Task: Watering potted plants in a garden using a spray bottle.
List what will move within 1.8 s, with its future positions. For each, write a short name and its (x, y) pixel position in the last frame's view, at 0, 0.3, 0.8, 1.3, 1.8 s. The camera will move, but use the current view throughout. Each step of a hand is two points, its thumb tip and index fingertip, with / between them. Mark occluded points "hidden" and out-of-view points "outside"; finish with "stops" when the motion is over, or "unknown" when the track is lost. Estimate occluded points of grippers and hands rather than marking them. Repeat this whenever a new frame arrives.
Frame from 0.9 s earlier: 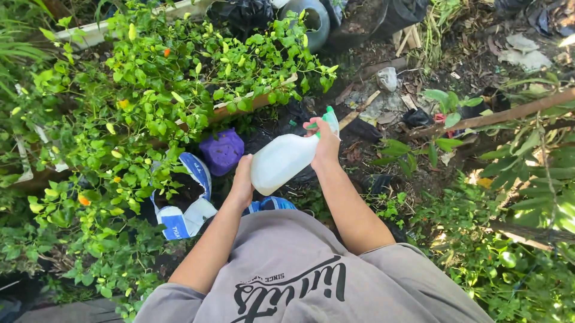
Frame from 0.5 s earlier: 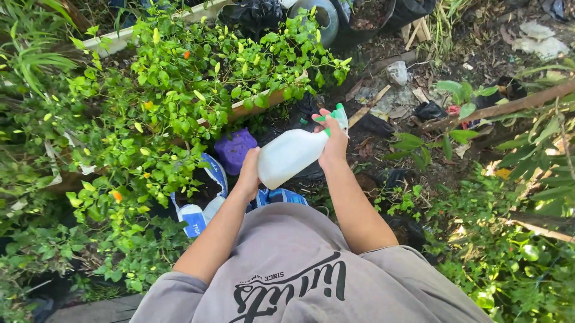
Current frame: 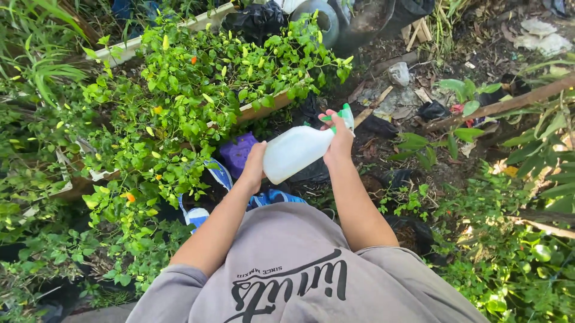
white spray bottle with green nozzle: (301, 150) (290, 159) (286, 153) (300, 127) (299, 117)
left hand: (263, 143)/(271, 147) (251, 157)/(267, 158) (247, 154)/(264, 152) (259, 138)/(281, 135) (259, 129)/(280, 126)
right hand: (334, 115)/(330, 113) (317, 123)/(313, 123) (313, 111)/(307, 110) (320, 75)/(317, 79) (317, 63)/(313, 68)

